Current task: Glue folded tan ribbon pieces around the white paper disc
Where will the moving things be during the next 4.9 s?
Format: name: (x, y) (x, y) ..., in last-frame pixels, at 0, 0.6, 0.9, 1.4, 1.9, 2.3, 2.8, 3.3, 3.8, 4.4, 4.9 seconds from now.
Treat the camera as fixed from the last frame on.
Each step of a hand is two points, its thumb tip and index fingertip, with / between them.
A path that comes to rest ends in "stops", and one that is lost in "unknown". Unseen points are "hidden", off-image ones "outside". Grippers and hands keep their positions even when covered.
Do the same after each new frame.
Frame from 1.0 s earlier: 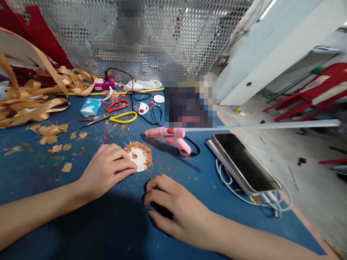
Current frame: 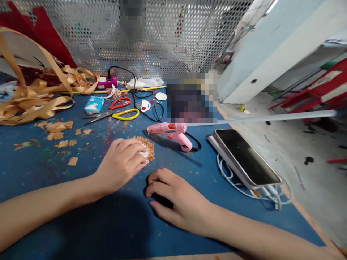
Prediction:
left hand: (145, 160)/(144, 162) (144, 202)/(131, 204) (140, 179)/(140, 185) (157, 205)/(165, 218) (150, 211)/(147, 216) (131, 170)/(132, 177) (110, 126)/(109, 129) (108, 127)/(109, 126) (113, 129)/(109, 132) (149, 189)/(152, 188) (145, 186)/(147, 194)
right hand: (154, 201)/(146, 200) (151, 170)/(148, 172) (152, 170)/(152, 175) (156, 211)/(151, 208) (151, 204)/(159, 210) (159, 200)/(151, 199) (172, 182)/(171, 195) (159, 188)/(156, 199) (163, 175)/(164, 191) (154, 187)/(155, 195) (152, 192)/(154, 199)

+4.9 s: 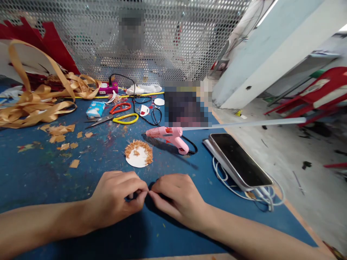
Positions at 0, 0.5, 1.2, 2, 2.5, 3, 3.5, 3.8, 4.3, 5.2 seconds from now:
left hand: (144, 187)/(145, 195) (143, 185)/(143, 195) (144, 187)/(144, 196) (144, 184)/(146, 192) (149, 196)/(153, 196) (153, 203)/(148, 206) (151, 208)/(148, 209) (152, 214)/(148, 215) (155, 240)/(146, 238) (154, 216)/(153, 220)
right hand: (151, 192)/(153, 199) (151, 190)/(147, 192) (159, 189)/(156, 197) (155, 191)/(153, 199) (154, 196)/(153, 196) (154, 202)/(153, 198) (153, 204)/(153, 201) (153, 212)/(153, 207) (153, 238)/(156, 226) (152, 213)/(157, 210)

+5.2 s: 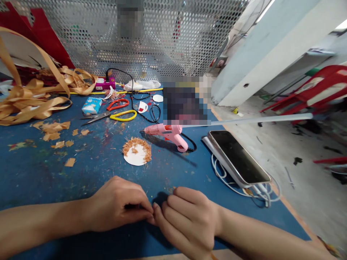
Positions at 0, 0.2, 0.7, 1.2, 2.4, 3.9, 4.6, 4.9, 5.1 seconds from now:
small tan ribbon square: (70, 162) (70, 162) (70, 162) (70, 162) (70, 162) (70, 162) (70, 162) (141, 187) (142, 186)
left hand: (153, 216)/(152, 219) (155, 217)/(151, 221) (157, 226)/(144, 227) (152, 230)/(145, 231) (111, 125)/(116, 125) (106, 181)/(105, 182) (127, 197)/(130, 194) (129, 202)/(137, 194) (129, 202)/(139, 193)
right hand: (150, 212)/(155, 209) (151, 213)/(158, 213) (148, 225)/(164, 228) (156, 225)/(170, 233) (143, 223)/(167, 221) (213, 144)/(219, 131) (213, 145)/(219, 131) (176, 149)/(180, 135) (176, 140)/(177, 138)

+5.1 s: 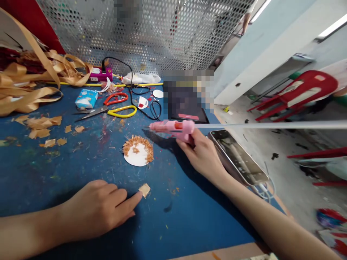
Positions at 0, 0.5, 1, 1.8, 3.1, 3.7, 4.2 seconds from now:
pink hot glue gun: (178, 129) (193, 167) (186, 172) (187, 172) (188, 175) (171, 197) (161, 213)
left hand: (131, 207)/(141, 196) (125, 205)/(142, 197) (122, 204)/(142, 197) (123, 206)/(143, 197) (122, 199)/(144, 195) (127, 203)/(142, 196) (125, 205)/(139, 197)
right hand: (179, 139)/(180, 137) (179, 162)/(188, 166) (181, 165)/(187, 171) (182, 164)/(188, 172) (182, 161)/(190, 173) (175, 166)/(187, 176) (170, 175)/(184, 181)

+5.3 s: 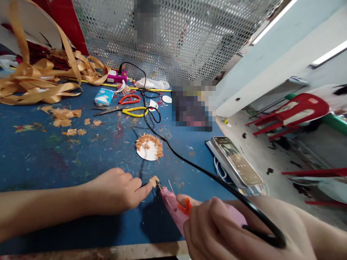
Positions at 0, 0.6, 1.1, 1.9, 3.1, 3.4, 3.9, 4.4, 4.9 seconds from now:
pink hot glue gun: (190, 218) (192, 231) (225, 201) (178, 124) stops
small tan ribbon square: (154, 181) (154, 180) (154, 181) (154, 181) (158, 179) (159, 180) (161, 178) stops
left hand: (137, 191)/(151, 185) (137, 189)/(152, 183) (136, 194)/(149, 186) (136, 190)/(152, 183) (148, 192)/(159, 181) (149, 193)/(154, 186) (150, 193)/(159, 183) (149, 193)/(159, 179) (148, 183)/(152, 179)
right hand: (189, 211)/(195, 215) (175, 205)/(204, 234) (205, 170)/(218, 182) (175, 131)/(172, 130) (179, 139)/(179, 137) (179, 140)/(179, 138) (179, 139)/(180, 138) (179, 140)/(179, 138) (187, 151)/(191, 147)

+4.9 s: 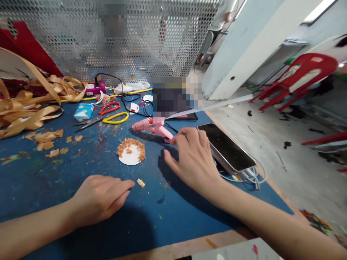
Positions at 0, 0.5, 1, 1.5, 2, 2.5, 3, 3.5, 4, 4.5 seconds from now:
small tan ribbon square: (141, 183) (139, 182) (136, 191) (137, 188) (137, 187) (137, 191) (137, 193) (137, 194) (134, 188) (137, 192)
left hand: (127, 190)/(133, 186) (127, 189)/(133, 184) (131, 190)/(137, 186) (128, 185)/(132, 191) (130, 185)/(135, 191) (130, 189)/(134, 194) (130, 191)/(134, 196) (133, 192)/(132, 201) (129, 187)/(132, 192) (131, 192)/(134, 196)
right hand: (166, 150)/(169, 145) (145, 184)/(143, 184) (143, 188)/(142, 193) (139, 194)/(139, 187) (141, 186)/(140, 190) (142, 189)/(140, 193) (143, 191)/(140, 197) (141, 195)/(141, 201) (150, 195)/(146, 186) (142, 188)/(139, 193)

